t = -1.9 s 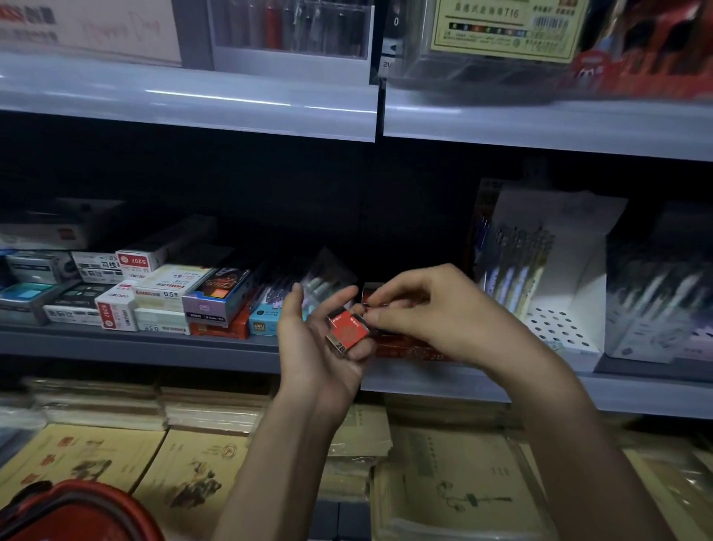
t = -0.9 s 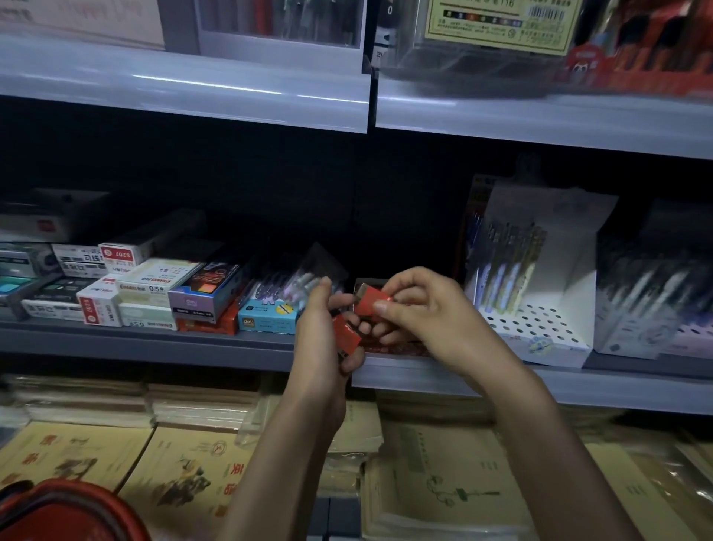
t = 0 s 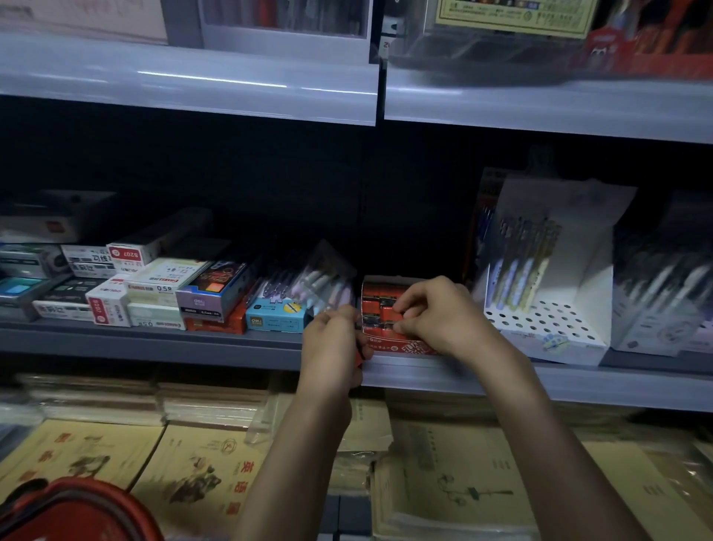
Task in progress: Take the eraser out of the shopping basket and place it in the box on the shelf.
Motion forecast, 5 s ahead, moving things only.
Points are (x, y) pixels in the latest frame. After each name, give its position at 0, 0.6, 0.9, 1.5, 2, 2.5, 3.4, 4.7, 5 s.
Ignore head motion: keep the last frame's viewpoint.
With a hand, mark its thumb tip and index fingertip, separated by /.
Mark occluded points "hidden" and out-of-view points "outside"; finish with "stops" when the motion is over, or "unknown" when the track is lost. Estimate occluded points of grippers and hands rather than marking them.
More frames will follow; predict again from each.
small red eraser: (360, 355) (347, 320) (351, 316) (424, 305) (411, 315) hidden hidden hidden hidden
left hand: (354, 312)/(359, 313) (333, 289)/(353, 276) (353, 303)/(344, 269) (339, 311)/(344, 293) (343, 318)/(356, 303) (339, 295)/(360, 282) (350, 293)/(366, 283) (373, 324)/(371, 307) (408, 360)/(387, 318)
right hand: (391, 328)/(394, 312) (388, 295)/(383, 295) (353, 305)/(369, 295) (427, 295)/(424, 282) (412, 308)/(417, 299) (413, 302)/(408, 292) (440, 307)/(447, 299) (457, 309)/(442, 294) (457, 334)/(452, 310)

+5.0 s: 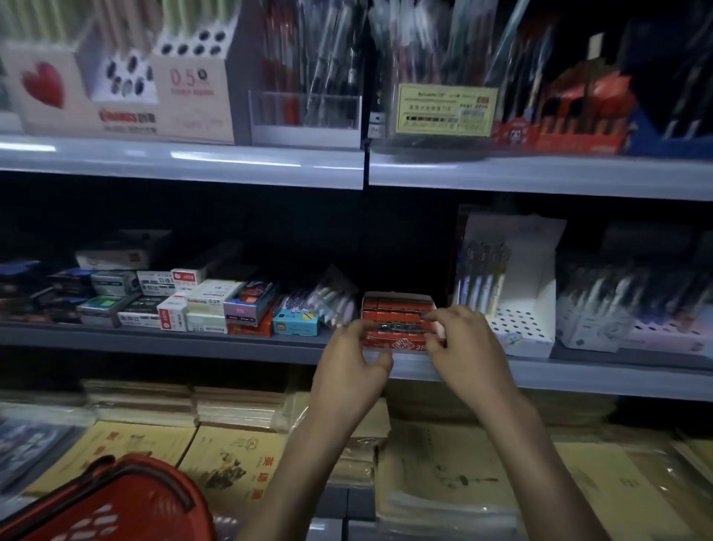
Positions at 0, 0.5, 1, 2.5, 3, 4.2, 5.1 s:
left hand: (391, 346)/(377, 318) (337, 409)/(320, 342) (118, 521)/(120, 404) outside outside outside outside
right hand: (429, 330)/(427, 313) (376, 375)/(382, 329) (215, 433)/(240, 350) outside outside outside outside

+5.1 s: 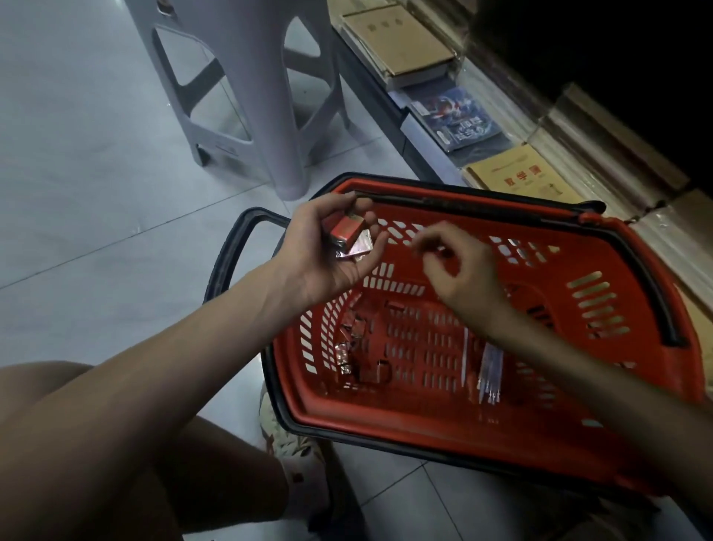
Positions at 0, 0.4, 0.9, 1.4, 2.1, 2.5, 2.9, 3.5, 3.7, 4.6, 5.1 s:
small red eraser: hidden hidden hidden hidden (466, 281) (666, 320) hidden hidden hidden hidden hidden
left hand: (365, 201)/(372, 208) (359, 237)/(355, 247) (364, 237)/(364, 247) (367, 225)/(367, 237) (412, 259)/(431, 272) (599, 274)/(644, 310) unknown
right hand: (426, 256)/(411, 245) (396, 319)/(387, 307) (375, 379)/(365, 359) (377, 371)/(385, 365) (467, 285)/(466, 274) (632, 338)/(607, 310) unknown

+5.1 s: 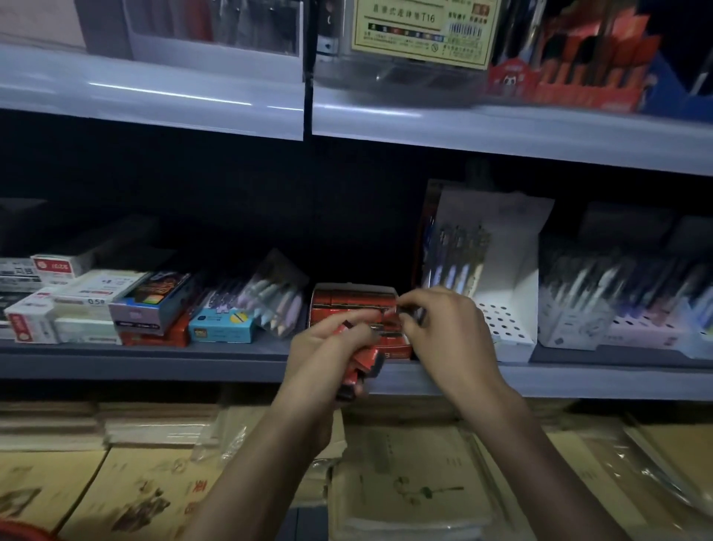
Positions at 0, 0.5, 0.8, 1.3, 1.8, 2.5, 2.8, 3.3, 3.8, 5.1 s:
small red eraser: hidden hidden hidden (340, 334) (375, 310) (342, 332) (339, 335) (327, 334) hidden hidden
small red eraser: (368, 359) (375, 392) (372, 394) (333, 365) (317, 353) (304, 359) (303, 358) (303, 357) (294, 345) (354, 331)
left hand: (376, 335)/(384, 316) (386, 367)/(388, 335) (385, 369)/(390, 338) (345, 300)/(357, 320) (330, 317)/(334, 330) (310, 328)/(312, 327) (307, 333)/(314, 324) (312, 331)/(315, 329) (287, 313)/(324, 323) (299, 318)/(312, 331)
right hand: (401, 311)/(395, 297) (400, 312)/(395, 310) (409, 315)/(390, 316) (363, 323)/(357, 313) (386, 315)/(385, 305) (344, 313)/(341, 319) (349, 316)/(345, 328) (344, 315)/(340, 329) (329, 300)/(329, 306) (354, 313)/(350, 308)

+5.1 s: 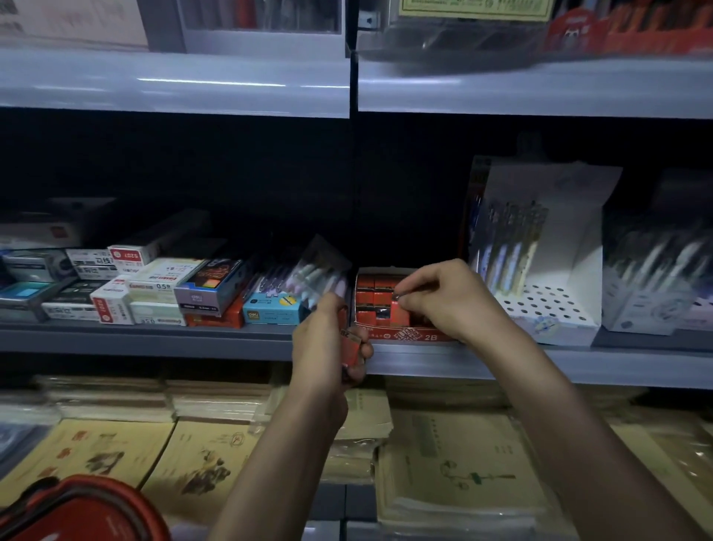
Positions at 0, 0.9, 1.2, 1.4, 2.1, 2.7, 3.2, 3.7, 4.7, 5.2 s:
small red eraser: hidden hidden (330, 307) (349, 314) (369, 319) (418, 309) (408, 317) hidden hidden hidden
small red eraser: (350, 350) (350, 352) (348, 338) (364, 348) (376, 357) (351, 347) (350, 354) (347, 327) (428, 310) (432, 320)
left hand: (346, 299)/(359, 312) (339, 299)/(361, 316) (315, 282)/(365, 305) (331, 285)/(392, 306) (346, 295)/(401, 326) (336, 302)/(355, 307) (327, 291)/(358, 314) (323, 280)/(376, 280) (366, 316)/(375, 308) (368, 317)/(380, 314)
right hand: (399, 294)/(395, 289) (408, 311)/(395, 310) (393, 264)/(381, 267) (367, 297)/(360, 289) (380, 323)/(381, 308) (418, 295)/(426, 290) (414, 307)/(414, 317) (366, 294)/(358, 282) (433, 304)/(428, 295) (434, 314)/(427, 318)

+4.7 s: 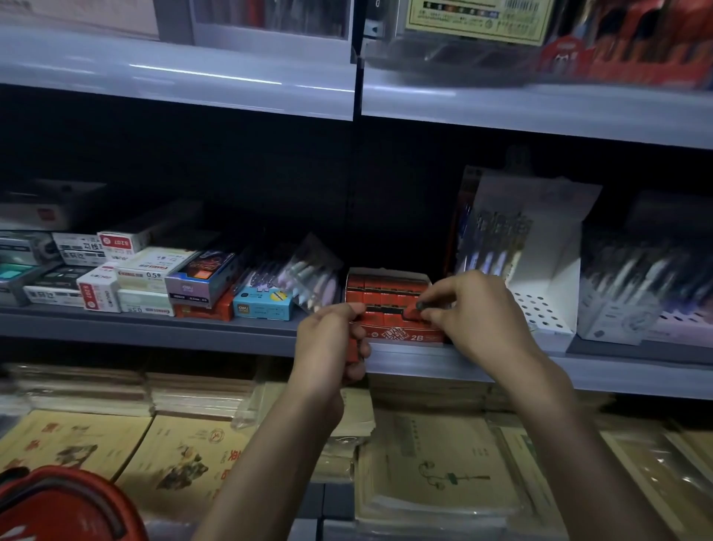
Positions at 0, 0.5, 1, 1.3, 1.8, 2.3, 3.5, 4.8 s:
small red eraser: (353, 349) (351, 347) (372, 329) (387, 319) (443, 285) (432, 306) hidden hidden
small red eraser: hidden hidden hidden (377, 334) (370, 328) (352, 323) hidden (384, 274)
left hand: (355, 315)/(365, 307) (358, 315)/(369, 314) (373, 326)/(391, 295) (379, 303)/(396, 295) (363, 311)/(371, 290) (345, 289)/(349, 288) (346, 311)/(363, 320) (338, 290)/(350, 278)
right hand: (420, 306)/(416, 297) (421, 315)/(414, 319) (389, 308)/(382, 305) (391, 336)/(374, 300) (450, 287)/(443, 274) (437, 301)/(433, 291) (414, 311)/(407, 312) (391, 284)/(386, 265)

